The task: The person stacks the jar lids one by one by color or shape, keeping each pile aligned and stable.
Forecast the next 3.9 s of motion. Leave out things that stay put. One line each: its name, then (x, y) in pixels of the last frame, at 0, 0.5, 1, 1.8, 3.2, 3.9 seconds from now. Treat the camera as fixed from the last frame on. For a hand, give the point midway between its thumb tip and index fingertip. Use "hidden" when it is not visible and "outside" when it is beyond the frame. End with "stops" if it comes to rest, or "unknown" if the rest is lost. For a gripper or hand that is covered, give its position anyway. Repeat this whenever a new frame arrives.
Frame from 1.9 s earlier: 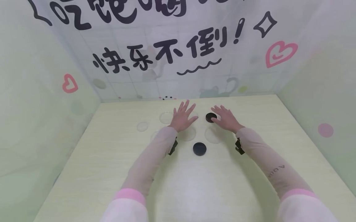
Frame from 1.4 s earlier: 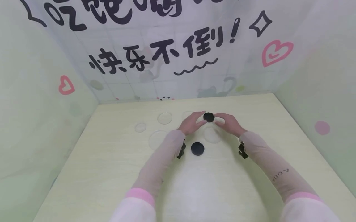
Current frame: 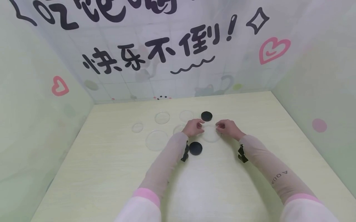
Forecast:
large translucent lid: (210, 133) (210, 134) (210, 133) (209, 129) (174, 127) (158, 132)
left hand: (206, 127) (204, 128) (204, 129) (203, 125) (167, 123) (150, 129)
right hand: (218, 127) (219, 128) (218, 128) (218, 124) (182, 120) (165, 125)

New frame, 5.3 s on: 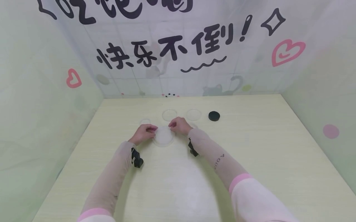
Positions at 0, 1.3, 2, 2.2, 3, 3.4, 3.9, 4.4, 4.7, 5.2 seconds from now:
left hand: (156, 132) (157, 132) (157, 127) (158, 124) (161, 110) (171, 112) (179, 118) (183, 123) (183, 125) (183, 126)
right hand: (170, 128) (170, 129) (170, 125) (171, 122) (179, 107) (188, 108) (194, 115) (195, 122) (195, 123) (196, 125)

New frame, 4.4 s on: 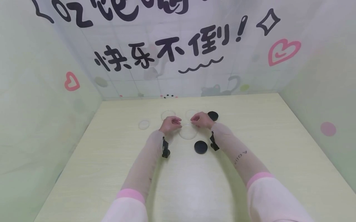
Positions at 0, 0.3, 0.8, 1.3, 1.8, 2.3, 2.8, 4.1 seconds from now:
medium clear lid: (188, 131) (188, 131) (188, 132) (188, 132) (186, 129) (180, 129) (170, 131) (161, 136)
left hand: (182, 124) (181, 125) (181, 127) (182, 128) (181, 125) (174, 124) (164, 126) (155, 132)
right hand: (193, 122) (194, 124) (194, 125) (194, 125) (193, 124) (187, 123) (177, 125) (168, 129)

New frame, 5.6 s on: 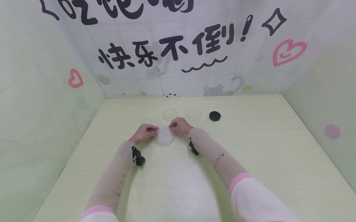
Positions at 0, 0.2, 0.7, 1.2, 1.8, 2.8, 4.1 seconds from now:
left hand: (158, 132) (159, 132) (159, 131) (160, 125) (163, 116) (165, 117) (165, 118)
right hand: (170, 129) (170, 129) (172, 128) (178, 122) (178, 115) stops

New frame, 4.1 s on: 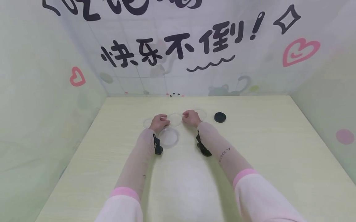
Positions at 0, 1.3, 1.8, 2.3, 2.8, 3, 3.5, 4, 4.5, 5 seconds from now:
small clear lid: (175, 119) (175, 120) (174, 117) (172, 120) (170, 126) (169, 128) (168, 133) (167, 134) stops
left hand: (168, 119) (169, 116) (168, 114) (165, 116) (164, 121) (164, 123) (163, 128) (161, 130) stops
right hand: (183, 117) (182, 116) (183, 113) (180, 115) (177, 121) (177, 122) (175, 127) (174, 130) stops

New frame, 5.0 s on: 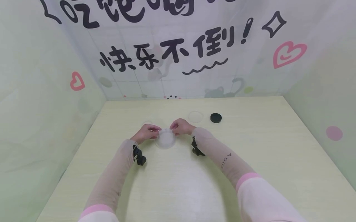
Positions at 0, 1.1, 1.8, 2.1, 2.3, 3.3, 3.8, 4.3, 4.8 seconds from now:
left hand: (160, 132) (160, 134) (160, 133) (161, 131) (161, 129) (179, 118) (184, 118) (190, 117) (192, 117)
right hand: (172, 132) (172, 132) (172, 132) (171, 130) (172, 128) (189, 116) (198, 112) (199, 111) (202, 112)

